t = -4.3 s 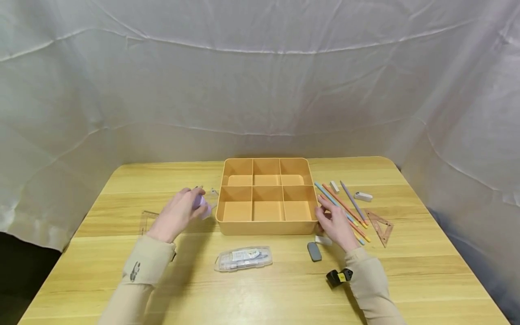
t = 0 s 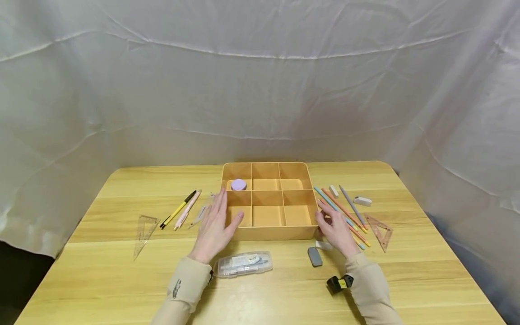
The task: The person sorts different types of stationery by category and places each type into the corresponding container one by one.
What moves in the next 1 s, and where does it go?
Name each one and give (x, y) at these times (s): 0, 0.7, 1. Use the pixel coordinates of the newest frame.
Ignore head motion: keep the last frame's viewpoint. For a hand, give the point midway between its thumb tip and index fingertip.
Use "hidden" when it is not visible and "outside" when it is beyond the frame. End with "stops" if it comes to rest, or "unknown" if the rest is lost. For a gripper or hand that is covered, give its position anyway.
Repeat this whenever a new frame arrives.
right hand: (318, 205) (322, 198) (328, 187)

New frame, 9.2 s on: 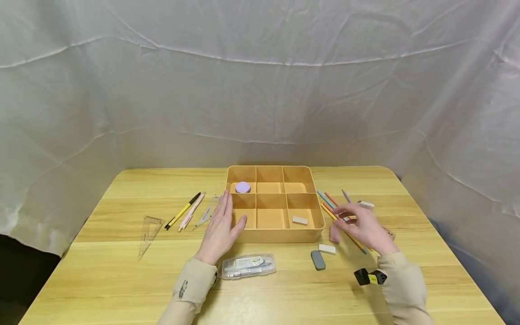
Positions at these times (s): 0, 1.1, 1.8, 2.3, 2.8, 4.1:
pink eraser: (334, 233) (335, 232) (335, 232) (342, 223) (328, 211) hidden

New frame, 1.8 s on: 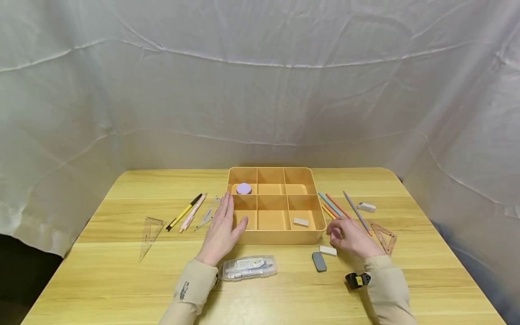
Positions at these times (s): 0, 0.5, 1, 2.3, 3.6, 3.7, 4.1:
pink eraser: (336, 234) (343, 224) (329, 213) hidden hidden hidden (299, 222)
right hand: (331, 237) (333, 221) (328, 207) (297, 212) (296, 220) (294, 217) (295, 212)

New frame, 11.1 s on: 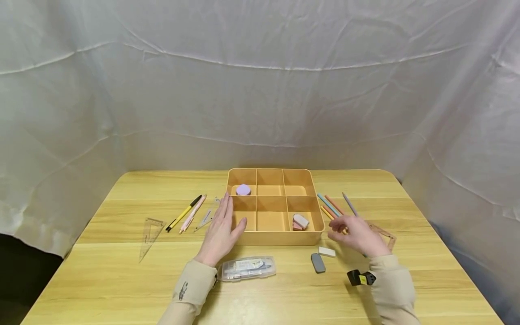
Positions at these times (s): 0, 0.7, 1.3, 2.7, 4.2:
plain white rectangular eraser: (327, 251) (327, 251) (326, 251) (328, 249) (305, 208)
right hand: (330, 232) (328, 248) (326, 251) (330, 251) (307, 211)

